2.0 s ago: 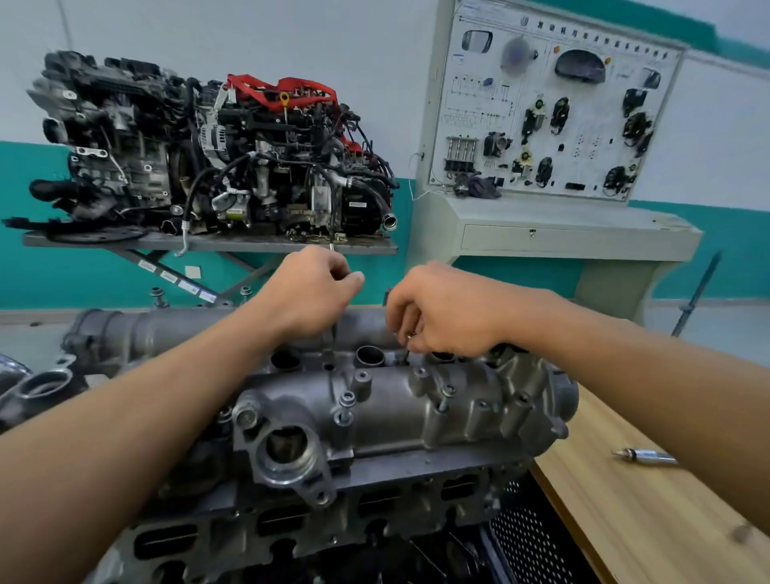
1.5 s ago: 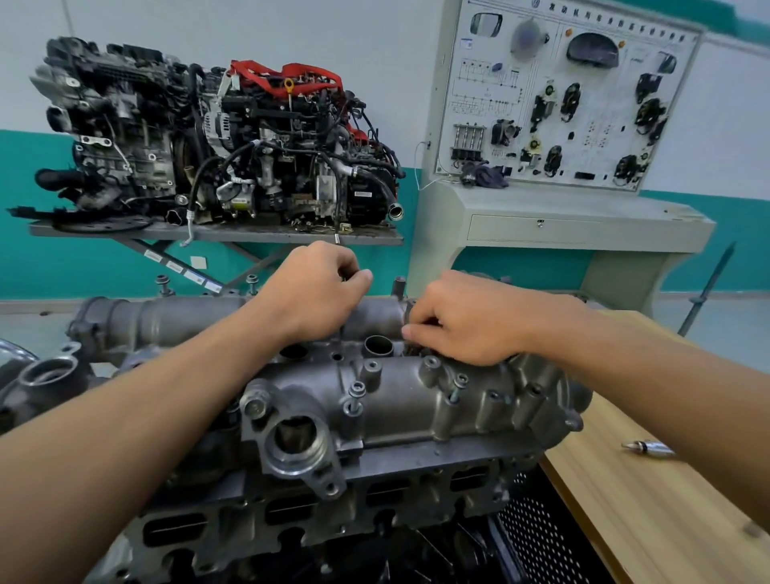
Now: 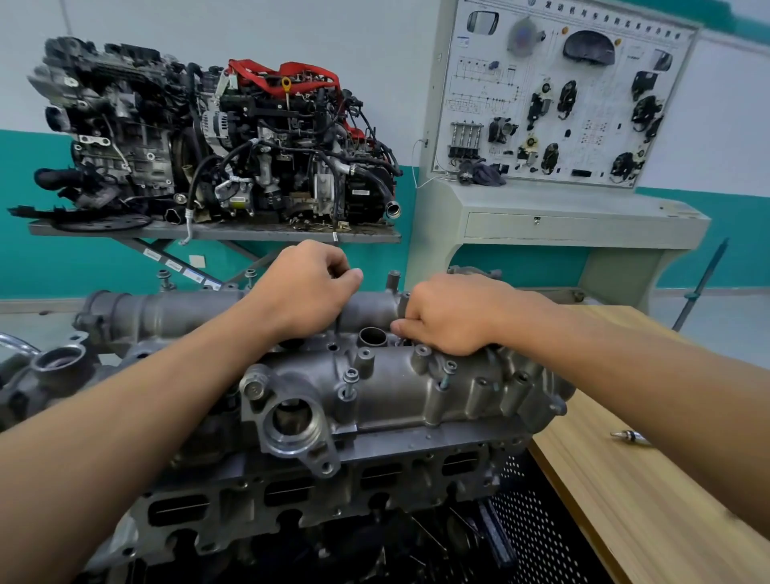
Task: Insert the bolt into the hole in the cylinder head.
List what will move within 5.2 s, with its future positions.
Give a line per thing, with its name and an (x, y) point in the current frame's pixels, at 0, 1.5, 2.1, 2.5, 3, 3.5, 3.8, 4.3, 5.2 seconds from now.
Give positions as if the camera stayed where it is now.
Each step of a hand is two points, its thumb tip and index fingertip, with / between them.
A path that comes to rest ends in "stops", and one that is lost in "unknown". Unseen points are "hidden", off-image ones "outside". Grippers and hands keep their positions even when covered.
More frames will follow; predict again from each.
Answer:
right hand: (385, 317)/(435, 332) (394, 327)/(421, 340) (391, 317)/(435, 333) (397, 301)/(411, 310) (395, 302)/(422, 298) (405, 334)/(404, 340) (393, 326)/(433, 335) (406, 324)/(406, 334) (395, 323)/(435, 334)

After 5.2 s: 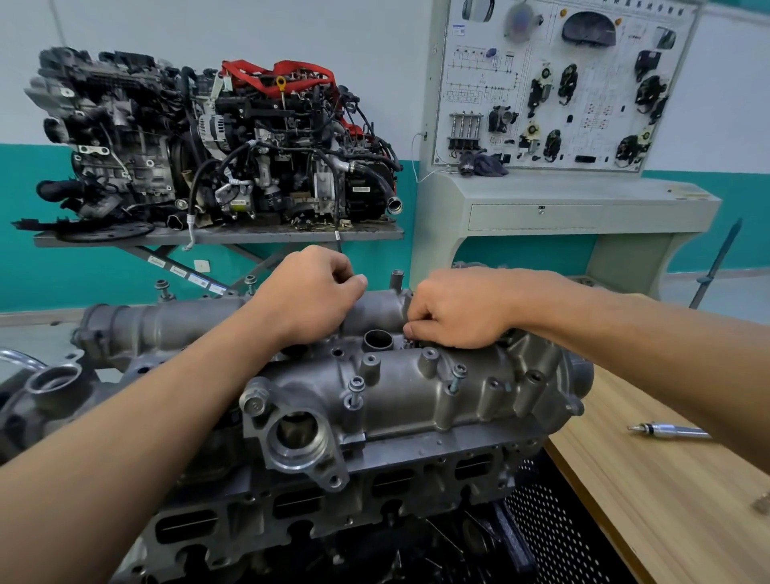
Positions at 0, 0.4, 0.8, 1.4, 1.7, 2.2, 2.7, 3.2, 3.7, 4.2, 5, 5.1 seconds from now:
silver socket-head bolt: hidden hidden hidden hidden hidden (327, 276) (337, 301) (330, 345) (336, 352) hidden hidden hidden
left hand: (363, 272)/(349, 298) (361, 273)/(348, 300) (359, 273)/(348, 301) (359, 272)/(346, 299) (360, 271)/(347, 300) (340, 220)/(337, 273) (309, 240)/(315, 292) (274, 285)/(255, 316) (257, 277)/(255, 311) (250, 279)/(258, 312) (252, 274)/(255, 310) (250, 272)/(251, 309)
right hand: (401, 324)/(442, 334) (412, 327)/(423, 338) (400, 310)/(440, 328) (402, 315)/(435, 335) (413, 334)/(404, 340) (337, 276)/(349, 288) (344, 299)/(326, 298) (325, 340)/(330, 334) (333, 342)/(344, 344) (308, 336)/(360, 335) (323, 345)/(363, 345) (315, 340)/(362, 341)

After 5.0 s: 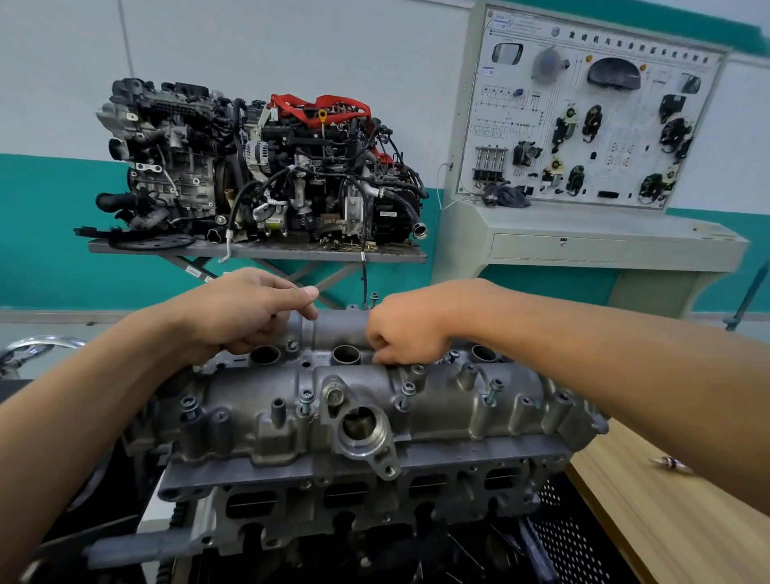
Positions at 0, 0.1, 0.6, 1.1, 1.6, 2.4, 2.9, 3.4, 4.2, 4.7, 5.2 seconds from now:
silver socket-head bolt: hidden hidden hidden (256, 296) (315, 353) (300, 360) hidden hidden hidden hidden (305, 365)
silver socket-head bolt: hidden hidden hidden hidden (296, 301) (223, 361) (226, 362) hidden hidden (220, 357) hidden
left hand: (318, 289)/(316, 320) (316, 287)/(312, 319) (311, 261)/(313, 304) (286, 227)/(301, 289) (286, 297)/(294, 295) (233, 346)/(250, 341) (247, 348)/(247, 351) (232, 356)/(239, 348) (235, 356)/(242, 343) (254, 325)/(267, 319) (394, 317)/(388, 316)
right hand: (369, 355)/(405, 358) (363, 350)/(406, 354) (339, 316)/(389, 327) (263, 293)/(269, 297) (313, 337)/(319, 337) (292, 360)/(317, 358) (286, 358)/(322, 357) (286, 358)/(316, 359) (285, 358)/(325, 355) (291, 359)/(320, 355) (424, 343)/(421, 341)

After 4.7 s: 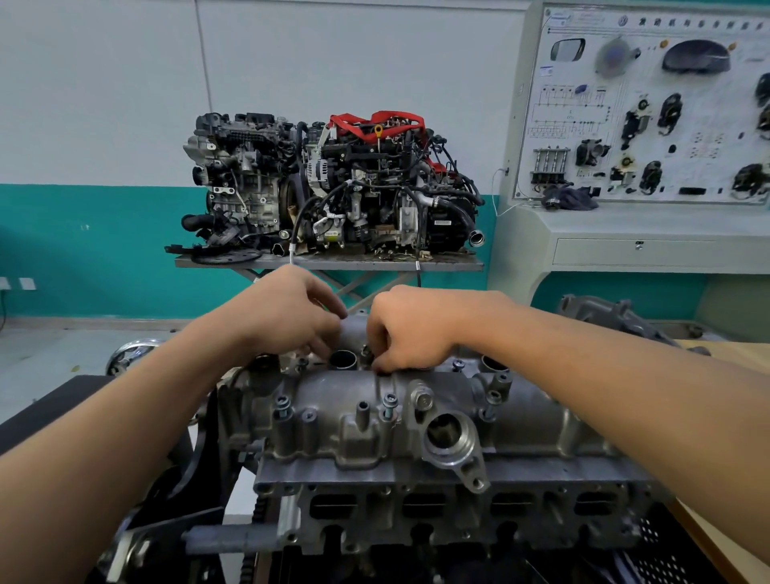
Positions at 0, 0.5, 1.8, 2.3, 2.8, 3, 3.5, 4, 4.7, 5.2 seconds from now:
left hand: (332, 330)/(344, 324) (473, 323)/(465, 322) (542, 330)/(542, 324) (526, 324)/(537, 314) (535, 329)/(535, 320) (542, 329)/(538, 313) (538, 329)/(536, 300) (496, 290)/(512, 275) (487, 294)/(502, 285) (484, 293)/(499, 286)
right hand: (366, 364)/(394, 361) (502, 351)/(498, 348) (533, 363)/(524, 360) (515, 354)/(541, 356) (510, 344)/(545, 347) (529, 343)/(547, 356) (531, 356)/(521, 361) (519, 348)/(563, 360) (517, 351)/(556, 365) (521, 357)/(542, 368)

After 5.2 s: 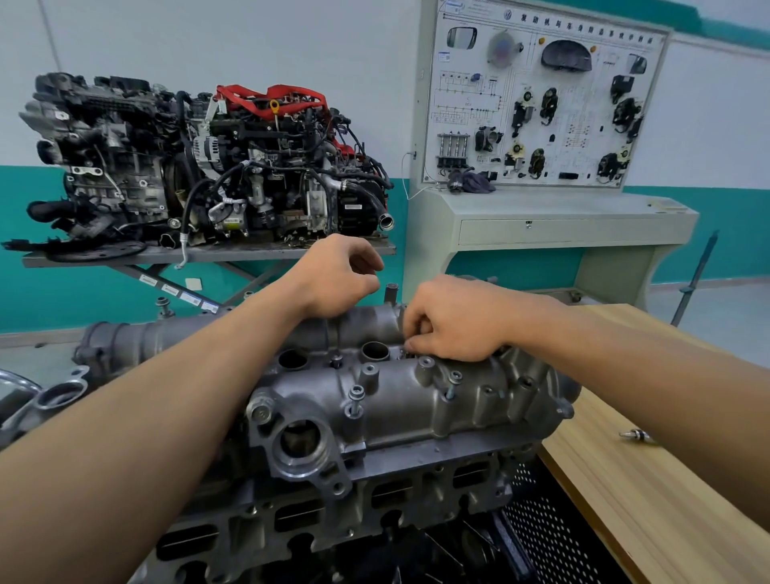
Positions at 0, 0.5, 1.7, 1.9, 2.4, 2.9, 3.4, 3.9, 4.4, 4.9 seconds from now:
left hand: (367, 279)/(382, 271) (368, 279)/(382, 272) (418, 348)/(420, 343) (430, 343)/(416, 340) (405, 348)/(429, 349) (451, 331)/(441, 332) (477, 403)/(472, 394) (462, 397)/(473, 388) (441, 388)/(476, 391) (429, 389)/(474, 401)
right hand: (400, 342)/(421, 351) (399, 339)/(416, 351) (467, 288)/(499, 298) (465, 277)/(502, 286) (472, 289)/(502, 297) (471, 296)/(490, 315) (472, 295)/(477, 315) stops

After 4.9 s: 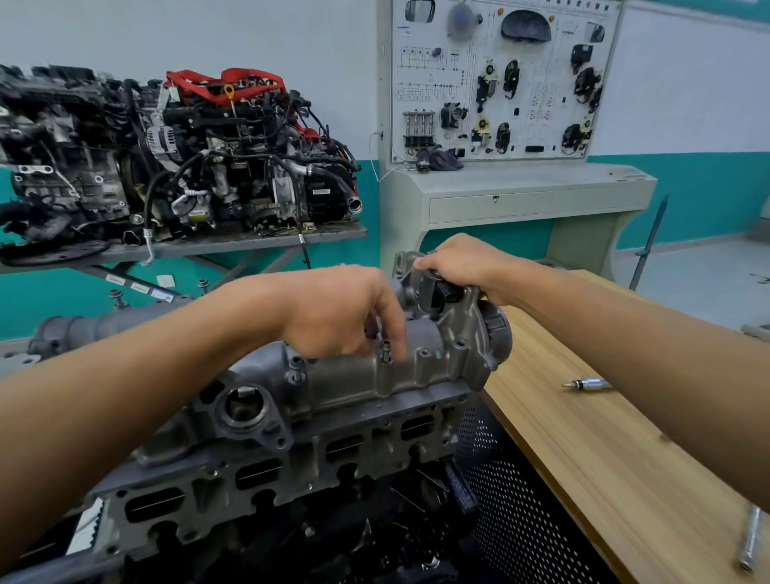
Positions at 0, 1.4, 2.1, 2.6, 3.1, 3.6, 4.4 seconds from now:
left hand: (369, 354)/(407, 360) (415, 365)/(390, 359) (322, 275)/(350, 257) (326, 366)/(280, 367) (288, 359)/(309, 373) (213, 348)/(228, 345) (191, 412)/(174, 395)
right hand: (414, 266)/(422, 285) (425, 274)/(422, 291) (375, 325)/(385, 314) (368, 350)/(410, 350) (348, 327)/(401, 329) (281, 366)/(301, 366) (263, 375)/(293, 357)

